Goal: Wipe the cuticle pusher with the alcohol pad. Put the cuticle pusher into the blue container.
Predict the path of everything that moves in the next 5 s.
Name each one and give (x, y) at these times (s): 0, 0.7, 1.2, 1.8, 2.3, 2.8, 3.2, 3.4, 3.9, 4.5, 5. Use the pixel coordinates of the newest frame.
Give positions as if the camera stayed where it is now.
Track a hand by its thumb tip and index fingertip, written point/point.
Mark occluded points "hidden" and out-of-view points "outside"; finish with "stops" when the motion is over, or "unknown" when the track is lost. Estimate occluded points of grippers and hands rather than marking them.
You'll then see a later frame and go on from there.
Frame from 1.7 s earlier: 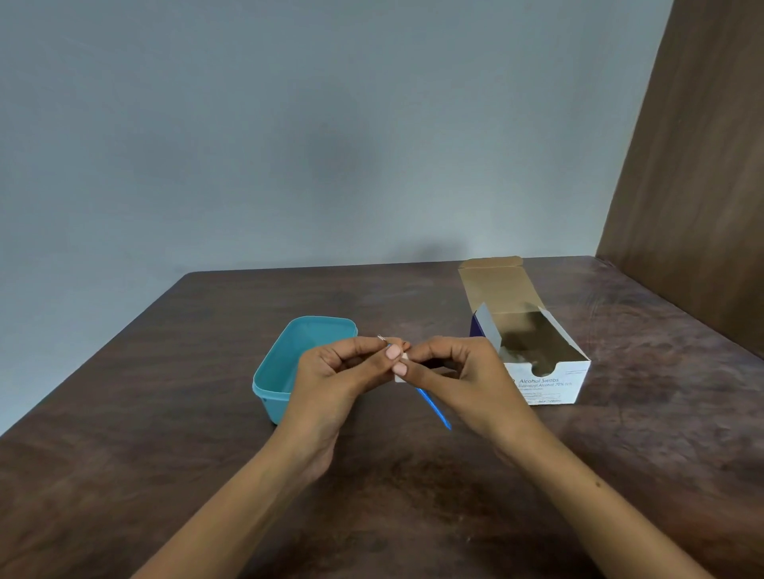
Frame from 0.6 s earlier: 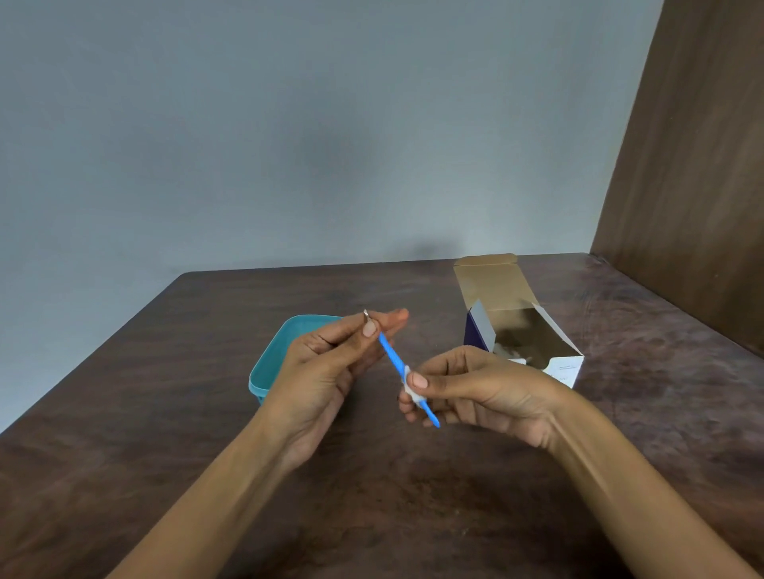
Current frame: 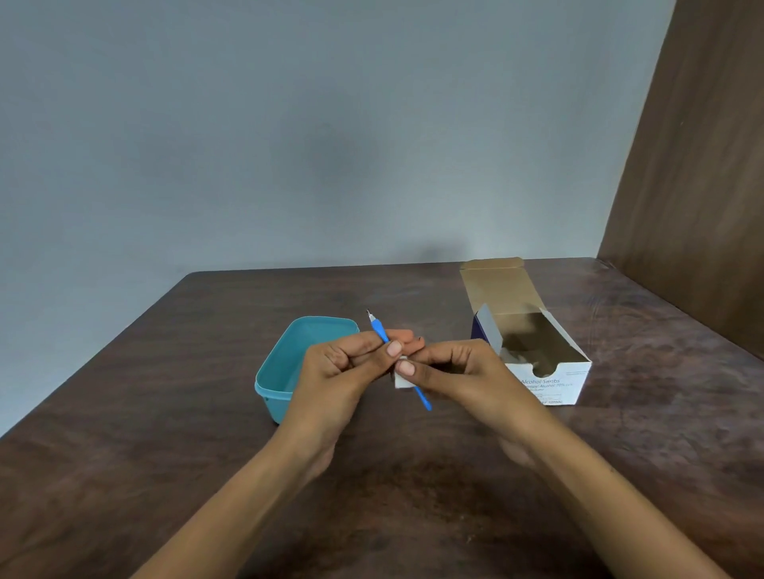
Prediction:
blue cuticle pusher: (399, 359) (390, 347) (380, 338) (376, 330) (374, 330) (374, 332) (375, 335) (375, 334) (368, 342) (334, 348) hidden
small white alcohol pad: (402, 375) (411, 382) (401, 370) (403, 377) (405, 378) (407, 376) (408, 373) (413, 373) (414, 357) (406, 368) (409, 362)
left hand: (400, 347)/(413, 332) (381, 328)/(402, 315) (386, 340)/(394, 324) (378, 331)/(393, 315) (377, 332)/(393, 320) (379, 333)/(389, 321) (380, 333)/(389, 325) (377, 331)/(389, 319) (378, 337)/(379, 337) (337, 347)/(326, 354) (367, 330)/(368, 332)
right hand: (399, 367)/(387, 369) (403, 371)/(390, 388) (395, 366)/(393, 367) (399, 376)/(398, 377) (401, 373)/(397, 370) (400, 382)/(402, 370) (403, 382)/(398, 369) (407, 369)/(405, 363) (410, 363)/(411, 351) (404, 377)/(410, 369) (406, 366)/(416, 365)

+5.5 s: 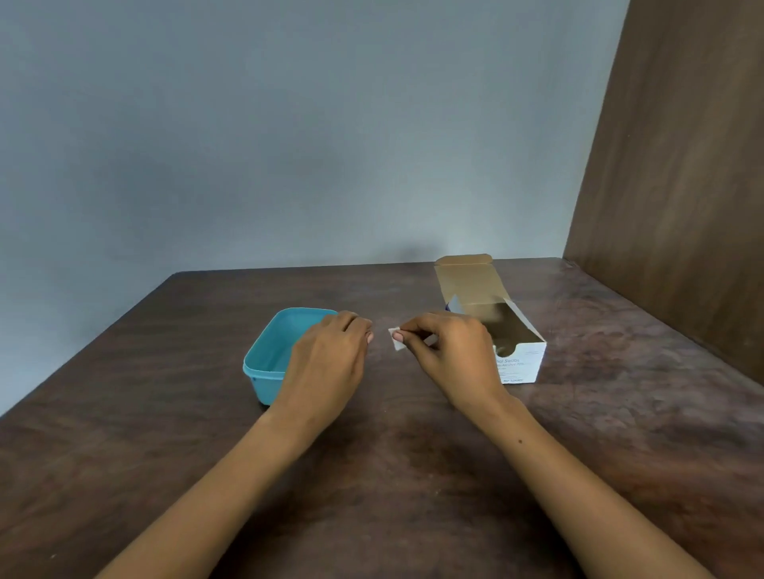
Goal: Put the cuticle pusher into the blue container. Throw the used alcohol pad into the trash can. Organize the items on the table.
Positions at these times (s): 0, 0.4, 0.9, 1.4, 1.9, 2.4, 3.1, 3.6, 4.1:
small white alcohol pad: (396, 338) (432, 371) outside outside hidden hidden hidden hidden hidden
open cardboard box of alcohol swabs: (501, 331) (501, 331) (501, 331) (501, 331) (501, 331) (501, 331) (501, 331) (479, 343) (477, 348)
left hand: (365, 346)/(367, 333) (391, 377)/(394, 366) outside outside outside outside (459, 375)/(448, 341) (483, 382)/(476, 351) (388, 382)/(387, 336)
right hand: (397, 334)/(400, 337) (431, 364)/(439, 372) outside outside outside outside (508, 375)/(544, 337) (483, 380)/(506, 337) (433, 393)/(451, 335)

